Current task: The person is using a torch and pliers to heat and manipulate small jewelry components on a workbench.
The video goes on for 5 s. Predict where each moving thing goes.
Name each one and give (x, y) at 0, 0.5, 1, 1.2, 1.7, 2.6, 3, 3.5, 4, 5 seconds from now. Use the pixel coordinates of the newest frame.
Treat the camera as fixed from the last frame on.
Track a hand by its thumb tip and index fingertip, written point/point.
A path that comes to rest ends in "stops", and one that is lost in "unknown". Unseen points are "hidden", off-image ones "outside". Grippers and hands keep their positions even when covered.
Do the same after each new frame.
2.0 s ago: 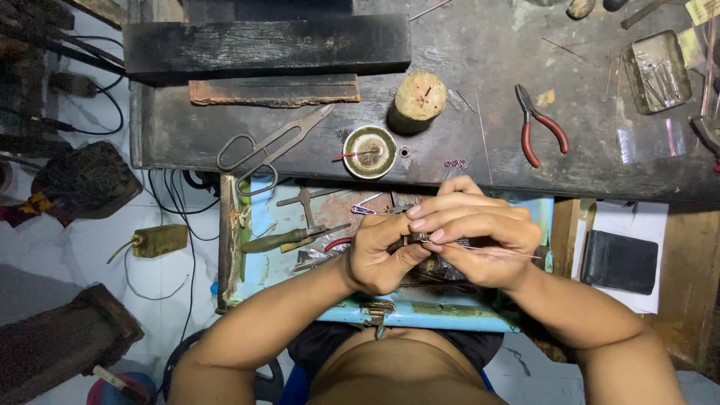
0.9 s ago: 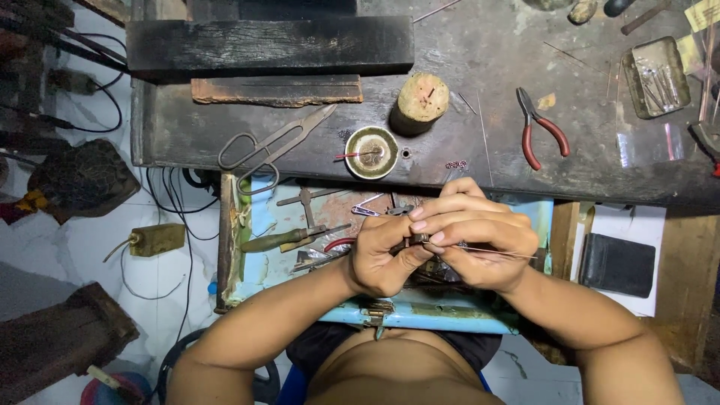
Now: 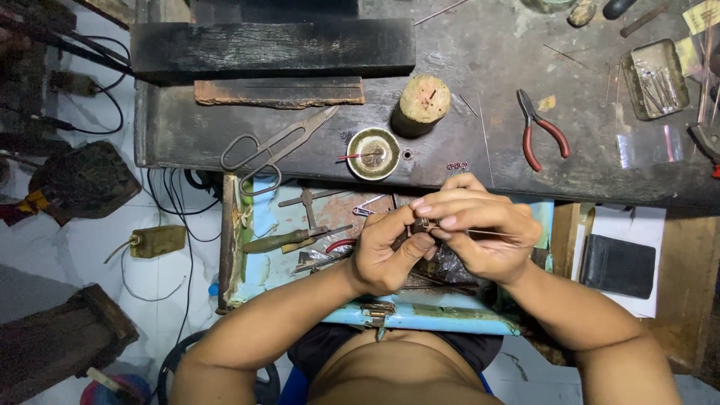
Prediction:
brown-handled pliers: (415, 228) (414, 230) (434, 234) (429, 249) (418, 281) stops
long thin copper wire: (478, 232) (478, 233) (492, 216) (492, 206) (454, 200) (441, 203) (444, 211) (439, 209) (432, 205) (418, 198)
left hand: (430, 236)/(439, 221) (432, 233)/(440, 213) (439, 249)/(445, 244) (430, 289)/(436, 276) (446, 219)/(457, 200) (421, 217)/(428, 206) (431, 223)/(436, 217) (431, 221)/(433, 215) (406, 229)/(422, 203) (406, 197)/(411, 198)
right hand: (433, 230)/(444, 231) (431, 233)/(439, 233) (451, 215)/(457, 213) (463, 201)/(474, 197) (451, 195)/(446, 197) (457, 205)/(469, 194) (454, 214)/(466, 208) (452, 212)/(461, 206) (487, 157)/(492, 139) (434, 198)/(431, 190)

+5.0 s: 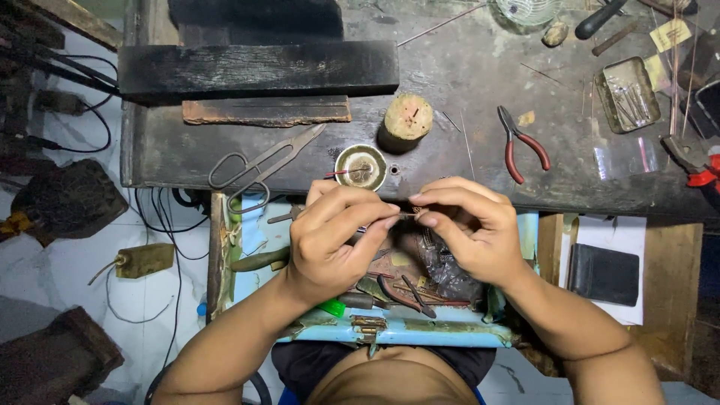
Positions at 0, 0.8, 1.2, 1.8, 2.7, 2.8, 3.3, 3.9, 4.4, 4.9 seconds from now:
brown-handled pliers: (407, 295) (407, 295) (407, 295) (407, 295) (407, 295) (407, 295) (407, 295) (419, 266) (435, 227) (439, 227)
long thin copper wire: (403, 214) (407, 218) (406, 215) (390, 216) (409, 216) (409, 216) (387, 208) (425, 176) (425, 184) (412, 191)
tiny round copper ornament: (417, 209) (417, 220) (418, 219) (417, 221) (415, 219) (415, 220) (424, 208) (473, 191) (477, 200) (460, 205)
left hand: (391, 213)/(396, 214) (395, 218)/(405, 223) (389, 214)/(409, 220) (387, 212)/(406, 221) (389, 213)/(405, 219) (389, 214)/(403, 220) (399, 228)/(400, 197) (417, 295)/(423, 291) (434, 240)/(443, 204) (443, 235)/(446, 199)
right hand: (419, 213)/(416, 204) (416, 224)/(419, 216) (416, 222)/(418, 215) (413, 223)/(415, 217) (417, 216)/(420, 219) (417, 217)/(419, 218) (428, 204)/(429, 201) (474, 191)/(481, 187) (482, 203)/(487, 199) (460, 211)/(470, 207)

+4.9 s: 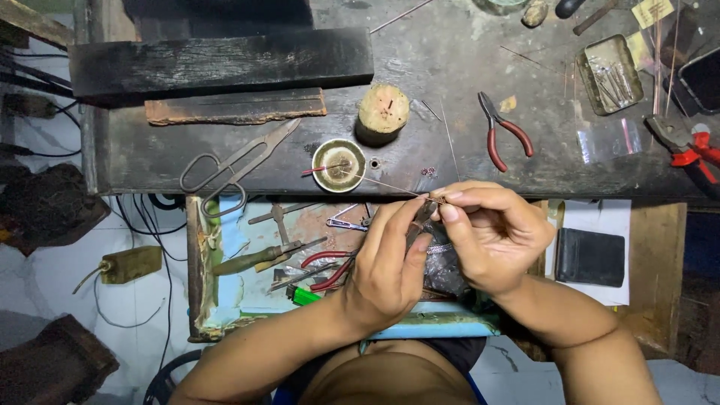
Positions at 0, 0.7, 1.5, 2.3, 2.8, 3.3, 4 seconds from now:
brown-handled pliers: (419, 224) (417, 223) (416, 229) (397, 244) (344, 233) (360, 238) (367, 282)
long thin copper wire: (390, 187) (387, 187) (380, 198) (350, 218) (298, 197) (320, 219) hidden
tiny round copper ornament: (440, 200) (436, 201) (433, 212) (424, 219) (394, 179) stops
left hand: (422, 233)/(424, 195) (420, 235)/(422, 200) (415, 240)/(425, 212) (402, 260)/(412, 238) (369, 227)/(359, 225) (382, 235)/(369, 236) (389, 280)/(380, 269)
right hand: (441, 205)/(451, 201) (435, 204)/(446, 202) (434, 213)/(443, 213) (418, 233)/(432, 207) (403, 185)/(400, 176) (383, 242)/(393, 216) (383, 288)/(391, 272)

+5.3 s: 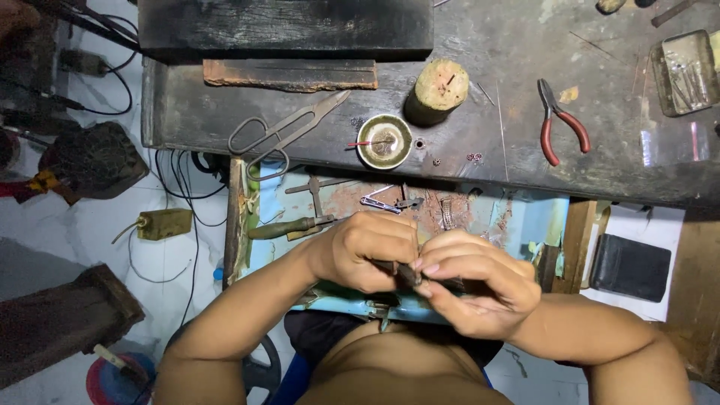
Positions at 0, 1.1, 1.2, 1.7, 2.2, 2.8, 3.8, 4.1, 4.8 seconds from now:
large metal shears: (286, 132) (286, 132) (286, 132) (286, 132) (286, 132) (286, 132) (299, 123) (285, 140) (425, 252)
brown-handled pliers: (398, 271) (402, 248) (403, 249) (405, 250) (405, 248) (441, 232) (464, 285) stops
long thin copper wire: (416, 239) (429, 203) (430, 203) (430, 203) (430, 202) (450, 189) (431, 177) (442, 174) (438, 175)
left hand: (419, 279)/(410, 270) (423, 260)/(418, 254) (422, 261)/(419, 255) (421, 258)/(416, 256) (422, 257)/(416, 255) (423, 251)/(435, 234) (266, 152)/(252, 126) (261, 173)/(251, 148) (419, 289)/(398, 291)
right hand: (419, 282)/(428, 270) (419, 251)/(428, 248) (421, 250)/(429, 249) (422, 249)/(428, 246) (421, 249)/(429, 246) (451, 212)/(458, 204) (476, 181)/(487, 173) (485, 187)/(495, 179) (480, 195)/(490, 188)

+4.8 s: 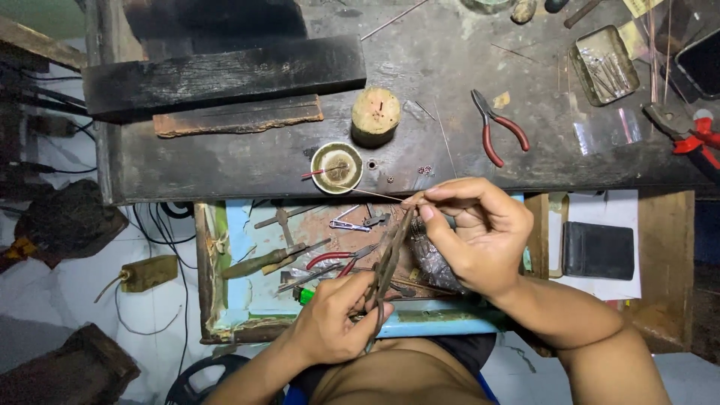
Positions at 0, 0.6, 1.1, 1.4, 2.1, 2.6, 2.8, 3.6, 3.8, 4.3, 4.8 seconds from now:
large metal shears: (386, 268) (386, 267) (384, 268) (390, 271) (396, 269) (326, 276) (302, 274) (258, 276) stops
long thin copper wire: (377, 195) (377, 196) (374, 196) (376, 201) (380, 186) (448, 130) (443, 128) (433, 136) stops
left hand: (387, 304)/(368, 309) (388, 297)/(363, 307) (389, 296)/(357, 308) (391, 299)/(378, 307) (400, 299)/(370, 310) (315, 299)/(305, 296) (290, 298)/(273, 301) (376, 232)/(376, 216) (376, 221)/(378, 214) (374, 221)/(382, 215) (372, 211)/(384, 211)
right hand: (423, 207)/(431, 199) (419, 208)/(426, 198) (417, 208)/(425, 198) (424, 211)/(432, 198) (432, 199)/(449, 179) (463, 133)/(456, 120) (462, 140)/(448, 130) (405, 219)/(421, 186) (405, 220)/(417, 192) (386, 218)/(389, 219) (386, 218)/(397, 204)

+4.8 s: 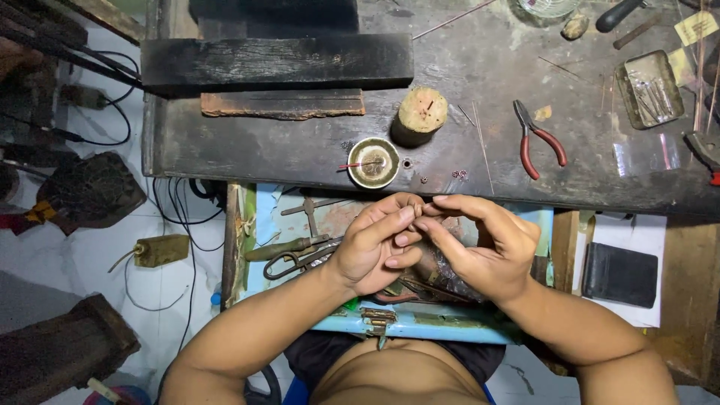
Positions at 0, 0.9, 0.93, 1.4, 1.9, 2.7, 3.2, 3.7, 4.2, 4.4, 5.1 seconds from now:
tiny round copper ornament: (424, 180) (424, 180) (424, 180) (408, 208) (416, 211) (415, 213) (420, 229) stops
small bent copper wire piece: (415, 211) (383, 182) (384, 183) (403, 204) (409, 211) (408, 213) (412, 224) stops
left hand: (409, 207)/(421, 208) (380, 187)/(385, 186) (381, 188)/(386, 187) (399, 204)/(402, 207) (409, 214)/(412, 218) (412, 216)/(415, 220) (416, 227)/(419, 227) stops
right hand: (426, 214)/(442, 201) (456, 179)/(457, 161) (451, 180)/(451, 162) (411, 210)/(413, 201) (419, 212)/(424, 203) (416, 216)/(419, 214) (421, 223)/(426, 226) (421, 224)/(426, 227) (420, 221)/(427, 219) (420, 224)/(425, 220) (423, 223)/(427, 225)

